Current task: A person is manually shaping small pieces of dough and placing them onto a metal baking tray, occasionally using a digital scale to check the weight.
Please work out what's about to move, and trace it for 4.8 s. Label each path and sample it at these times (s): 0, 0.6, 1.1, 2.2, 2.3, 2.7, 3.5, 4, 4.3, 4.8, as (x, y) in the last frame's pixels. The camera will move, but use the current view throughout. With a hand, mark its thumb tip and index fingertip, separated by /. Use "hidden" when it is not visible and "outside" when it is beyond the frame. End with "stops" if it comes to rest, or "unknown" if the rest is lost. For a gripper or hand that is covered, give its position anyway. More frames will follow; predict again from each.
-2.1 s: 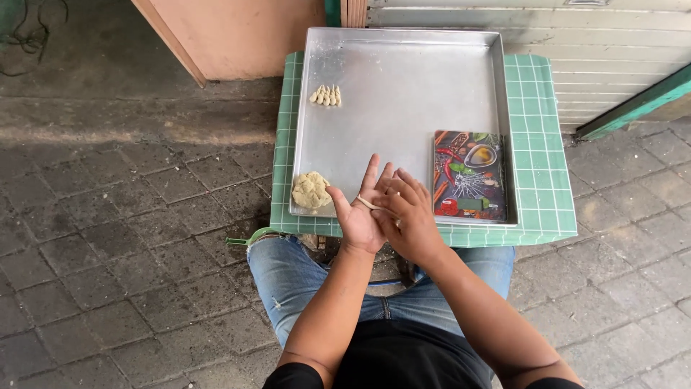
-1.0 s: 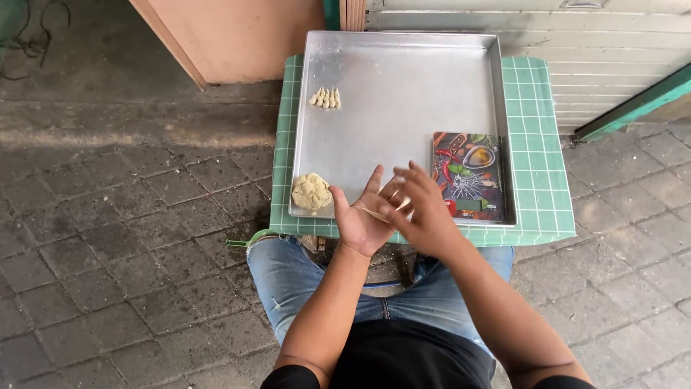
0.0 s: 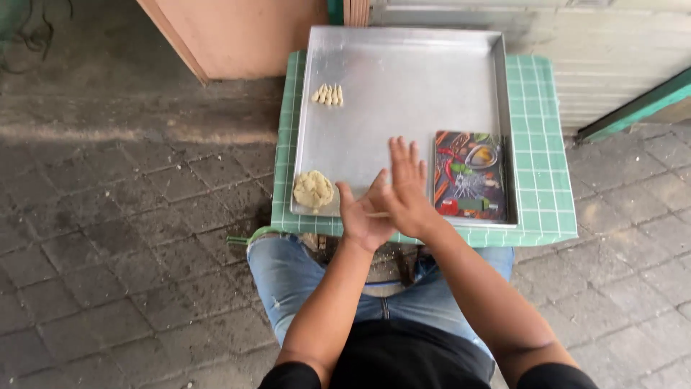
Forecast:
thin strip of dough: (380, 215) (384, 213) hidden hidden hidden (378, 210) (385, 199) (365, 213) stops
left hand: (337, 184)/(386, 166) (331, 189)/(386, 170) (341, 195)/(387, 183) (327, 180)/(386, 155) (331, 180)/(390, 151) (327, 187)/(379, 162) (324, 188)/(378, 161) (321, 182)/(374, 154) (325, 187)/(385, 158) (312, 189)/(372, 157)
right hand: (381, 184)/(391, 140) (371, 228)/(383, 199) (342, 247)/(368, 180) (338, 248)/(367, 178) (354, 199)/(382, 146) (393, 167)/(405, 126) (441, 134)/(429, 104) (372, 169)/(391, 136) (355, 213)/(379, 155) (358, 220)/(369, 214)

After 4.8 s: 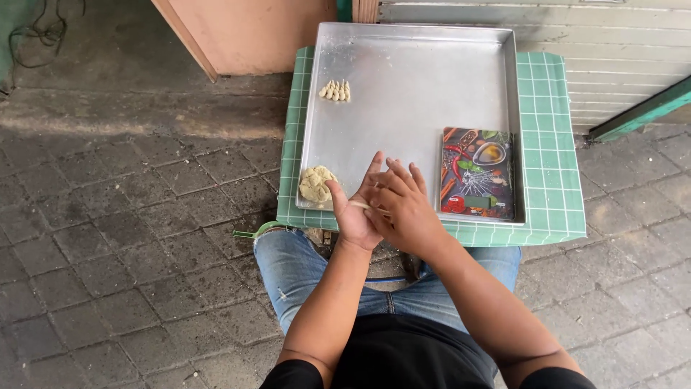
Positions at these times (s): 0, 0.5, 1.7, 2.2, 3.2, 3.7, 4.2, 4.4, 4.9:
thin strip of dough: (368, 206) hidden hidden (375, 203) (397, 213) (402, 228) (403, 230) (402, 232) (402, 237)
left hand: (320, 181)/(380, 150) (332, 244)/(363, 166) (342, 212)/(368, 152) (325, 180)/(381, 159) (395, 212)/(397, 208) (399, 223)/(402, 219) (401, 233)/(406, 223) (398, 233)/(403, 220) (401, 242)/(406, 231)
right hand: (365, 213)/(375, 207) (362, 195)/(377, 131) (365, 208)/(376, 165) (390, 204)/(392, 179) (402, 226)/(407, 221) (406, 239)/(408, 236) stops

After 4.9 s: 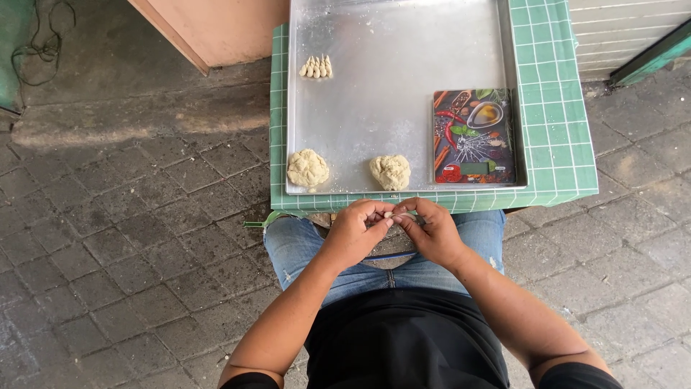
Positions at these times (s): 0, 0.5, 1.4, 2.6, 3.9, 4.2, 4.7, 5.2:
thin strip of dough: (390, 216) (393, 219) (394, 226) (397, 241) (390, 228) (389, 225) (389, 229) (387, 234)
left hand: (388, 221)/(393, 209) (388, 220)/(394, 215) (387, 229)/(390, 220) (390, 234)/(390, 227) (383, 230)/(379, 226) (384, 230)/(380, 227) (381, 234)/(384, 232) (381, 236)/(383, 231)
right hand: (394, 218)/(397, 213) (392, 213)/(395, 211) (388, 233)/(393, 220) (397, 234)/(394, 233) (389, 245)/(396, 233) (393, 231)/(396, 227) (391, 236)/(395, 235) (393, 238)/(397, 235)

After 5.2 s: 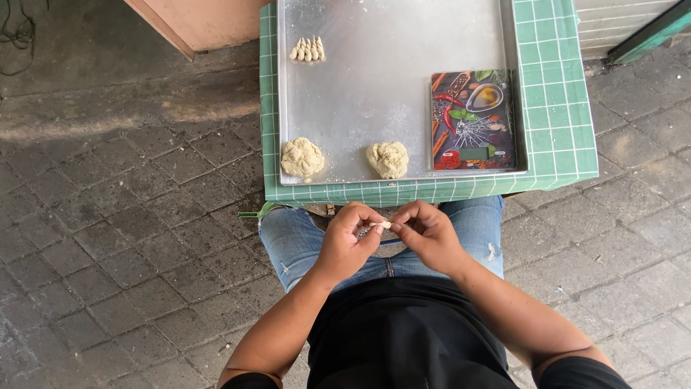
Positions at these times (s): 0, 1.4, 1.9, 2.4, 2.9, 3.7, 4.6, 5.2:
thin strip of dough: (385, 225) (390, 225) (390, 221) (392, 222) (392, 223) (393, 223) (382, 176) (380, 190)
left hand: (379, 227)/(381, 222) (387, 228)/(381, 216) (389, 224)/(388, 215) (389, 222)/(390, 210) (396, 229)/(394, 203) (389, 228)/(387, 189) (379, 184)/(376, 165) (376, 195)/(379, 176)
right hand: (391, 229)/(395, 225) (393, 233)/(394, 221) (395, 223)/(392, 228) (392, 233)/(398, 231) (398, 227)/(401, 224) (391, 228)/(392, 221) (390, 177)/(396, 174) (382, 188)/(389, 174)

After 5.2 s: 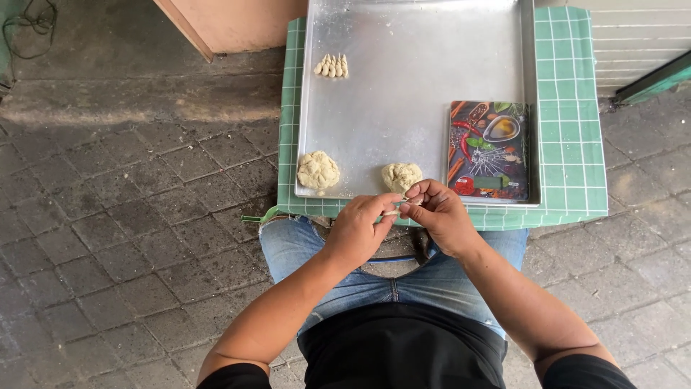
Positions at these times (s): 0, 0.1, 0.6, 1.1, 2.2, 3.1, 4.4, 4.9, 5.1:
thin strip of dough: (397, 210) (393, 206) (376, 128) (357, 46) (353, 52) (355, 55) hidden hidden (354, 55)
left hand: (394, 215)/(399, 197) (393, 212)/(394, 192) (376, 136)/(373, 124) (352, 71)/(347, 54) (360, 94)/(356, 68) (361, 97)/(358, 73) (363, 92)/(359, 68) (366, 101)/(358, 72) (368, 103)/(360, 67)
right hand: (399, 208)/(407, 195) (396, 204)/(404, 190) (376, 132)/(378, 119) (354, 46)/(355, 39) (359, 50)/(353, 48) (357, 35)/(360, 33) (361, 60)/(355, 41) (356, 60)/(343, 37) (366, 65)/(360, 21)

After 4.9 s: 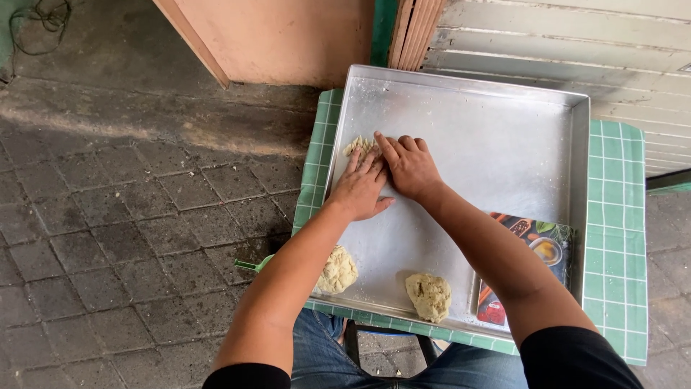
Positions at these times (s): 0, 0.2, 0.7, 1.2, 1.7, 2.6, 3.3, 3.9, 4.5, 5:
left hand: (394, 202)/(388, 166) (396, 206)/(392, 164) (371, 162)/(363, 144) (379, 176)/(381, 155) (384, 191)/(382, 166) (386, 183)/(384, 156) (374, 151)/(369, 149) stops
right hand: (389, 157)/(379, 134) (398, 161)/(399, 119) (384, 168)/(388, 148) (388, 155)/(390, 146) (389, 146)/(382, 141) (386, 143)/(387, 143) (384, 161)/(385, 150) (382, 162)/(385, 149) (385, 172)/(389, 150) (383, 170)/(385, 154)

